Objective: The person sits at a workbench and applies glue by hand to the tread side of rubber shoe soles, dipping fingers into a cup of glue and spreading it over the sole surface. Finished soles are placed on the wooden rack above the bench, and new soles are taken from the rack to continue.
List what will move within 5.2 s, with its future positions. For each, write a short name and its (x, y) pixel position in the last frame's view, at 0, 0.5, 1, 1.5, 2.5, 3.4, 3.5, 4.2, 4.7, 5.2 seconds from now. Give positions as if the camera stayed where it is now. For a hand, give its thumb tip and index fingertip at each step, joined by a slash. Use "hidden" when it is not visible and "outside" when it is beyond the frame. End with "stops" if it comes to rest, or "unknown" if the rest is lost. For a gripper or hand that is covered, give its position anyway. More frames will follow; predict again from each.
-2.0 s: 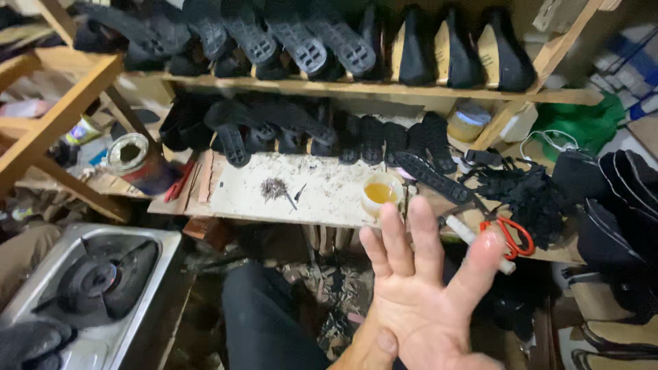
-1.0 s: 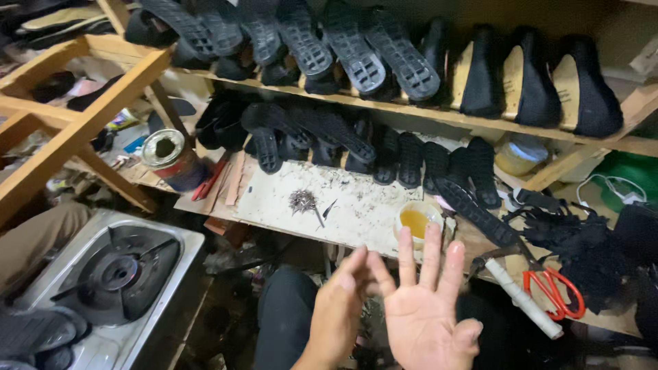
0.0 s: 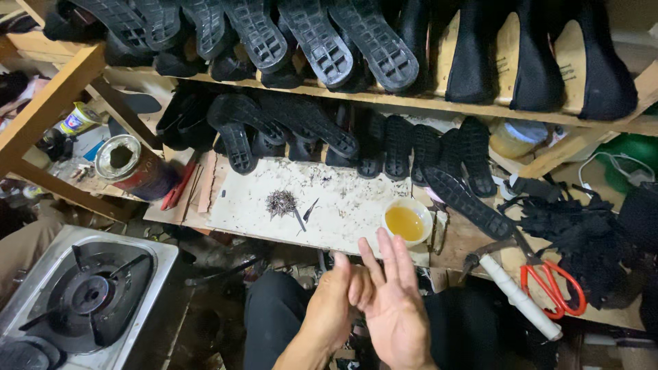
black rubber shoe sole: (118, 23) (118, 23) (118, 23) (118, 23) (118, 23) (118, 23) (118, 23) (101, 5) (262, 261) (325, 277)
left hand: (338, 254)/(359, 294) (344, 267)/(360, 295) (342, 263)/(356, 273) (346, 280)/(363, 276) (326, 261)/(340, 275) (197, 118)/(208, 107) (160, 73)/(164, 63) outside (263, 256)/(262, 248) (327, 282)/(331, 267)
right hand: (407, 286)/(397, 234) (401, 274)/(386, 234) (372, 295)/(370, 252) (413, 294)/(410, 232) (367, 323)/(368, 273) (367, 311)/(367, 283) (361, 314)/(356, 289) (366, 309)/(365, 289) (404, 262)/(413, 235) (406, 252)/(414, 248)

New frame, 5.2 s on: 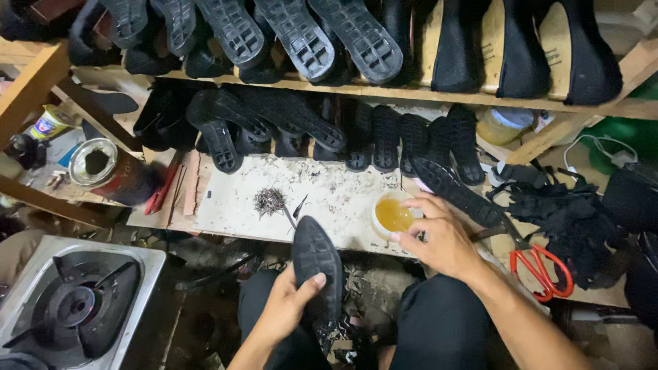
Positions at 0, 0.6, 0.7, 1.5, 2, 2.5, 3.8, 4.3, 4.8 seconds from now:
black rubber shoe sole: (318, 272) (348, 299) (342, 289) (335, 272) (336, 270) (327, 257) (352, 302) (348, 303) (345, 299)
left hand: (320, 277)/(324, 262) (342, 280)/(354, 258) (339, 274)/(350, 253) (342, 279)/(344, 258) (344, 293)/(347, 254) (336, 269)/(336, 241) (352, 303)/(352, 275) (345, 298)/(350, 258) (345, 297)/(347, 259)
right hand: (397, 243)/(405, 238) (385, 276)/(365, 260) (386, 286)/(364, 280) (383, 252)/(388, 226) (372, 278)/(356, 258) (373, 281)/(356, 275) (380, 242)/(388, 211) (380, 283)/(366, 265) (380, 283)/(357, 276)

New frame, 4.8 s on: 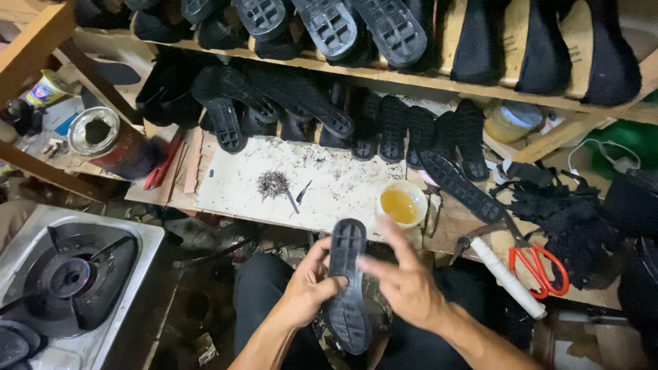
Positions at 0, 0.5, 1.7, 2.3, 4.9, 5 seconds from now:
black rubber shoe sole: (347, 286) (332, 275) (323, 241) (338, 254) outside outside
black rubber shoe sole: outside outside hidden hidden outside (58, 14)
left hand: (344, 285)/(348, 247) (336, 282)/(332, 248) (330, 266)/(321, 222) (311, 296)/(326, 249) outside (102, 53)/(44, 7)
right hand: (379, 273)/(358, 264) (395, 231)/(402, 221) (370, 286)/(351, 281) (392, 275)/(396, 222) unknown

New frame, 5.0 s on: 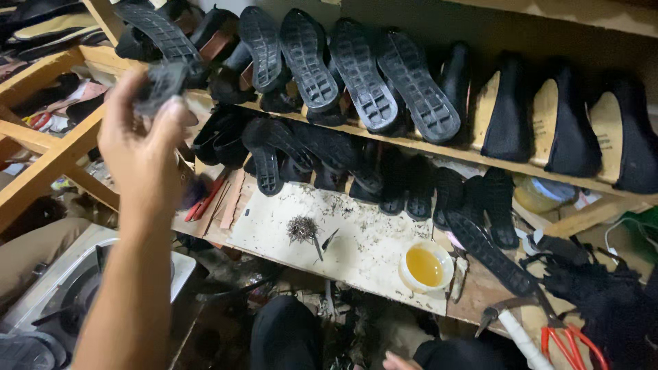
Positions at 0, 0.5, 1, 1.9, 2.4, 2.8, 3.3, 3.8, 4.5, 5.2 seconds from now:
black rubber shoe sole: (159, 87) (359, 336) (329, 330) (366, 350) (353, 319) (349, 329) (348, 324) (362, 329) (355, 318) (365, 345)
left hand: (185, 117)/(149, 80) outside/(356, 355) (332, 327)/(340, 317) (360, 345)/(375, 315) (347, 311)/(357, 298) (359, 346)/(364, 324) (356, 344)/(362, 315) (360, 349)/(375, 316) (355, 330)/(364, 293) (342, 361)/(367, 327)
right hand: (375, 359)/(379, 320) (390, 317)/(417, 268) (385, 327)/(390, 291) (409, 327)/(391, 303) (384, 367)/(384, 326) (418, 299)/(428, 280) (407, 331)/(401, 306) (400, 342)/(383, 309) (399, 351)/(382, 343) (429, 335)/(436, 277)

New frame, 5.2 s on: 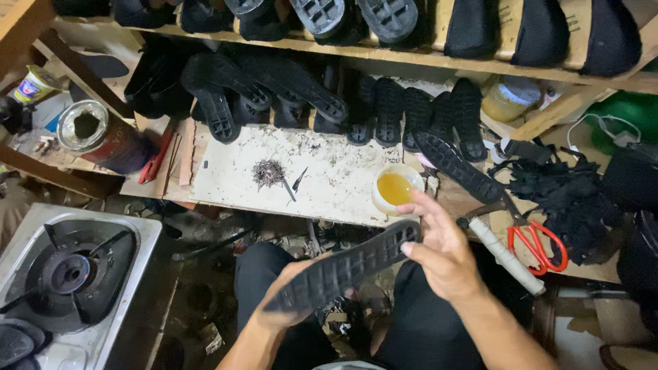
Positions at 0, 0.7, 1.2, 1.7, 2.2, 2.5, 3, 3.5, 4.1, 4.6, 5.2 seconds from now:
black rubber shoe sole: (344, 269) (342, 265) (347, 273) (351, 281) (345, 254) (333, 255) (341, 261) (334, 236) (328, 235) (360, 271) (303, 209)
left hand: (323, 287)/(345, 253) (338, 268)/(338, 247) (338, 267)/(347, 233) (345, 280)/(357, 243) (339, 255)/(342, 231) (332, 268)/(336, 234) (337, 280)/(345, 236) (339, 266)/(336, 217) (333, 255)/(327, 212) (326, 296)/(346, 264) (193, 210)/(251, 196)
right hand: (405, 250)/(408, 196) (384, 217)/(393, 186) (376, 255)/(366, 236) (386, 243)/(363, 228) (368, 267)/(362, 234) (394, 215)/(403, 196) (372, 265)/(350, 242) (376, 253)/(354, 244) (371, 283)/(355, 279) (415, 232)/(406, 187) (361, 247)/(359, 197)

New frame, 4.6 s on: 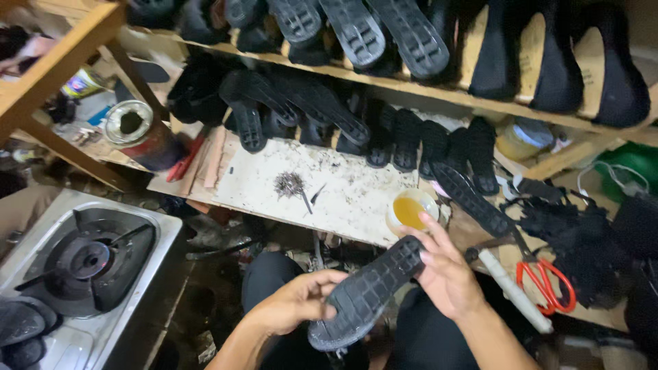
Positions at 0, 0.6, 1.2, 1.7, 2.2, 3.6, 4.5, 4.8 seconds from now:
black rubber shoe sole: (367, 293) (318, 225) outside outside outside outside hidden hidden
black rubber shoe sole: (245, 11) (245, 11) (245, 11) (245, 11) outside (322, 291) (337, 280) (354, 288)
left hand: (333, 313)/(355, 284) (220, 213)/(272, 206) outside outside (222, 155)/(247, 135) (329, 270)/(336, 258) (331, 245)/(342, 239) (350, 289)/(353, 269)
right hand: (426, 259)/(419, 215) (373, 267)/(375, 218) (224, 71)/outside (222, 55)/outside outside (403, 241)/(413, 236) (361, 308)/(364, 270) (392, 255)/(397, 229)

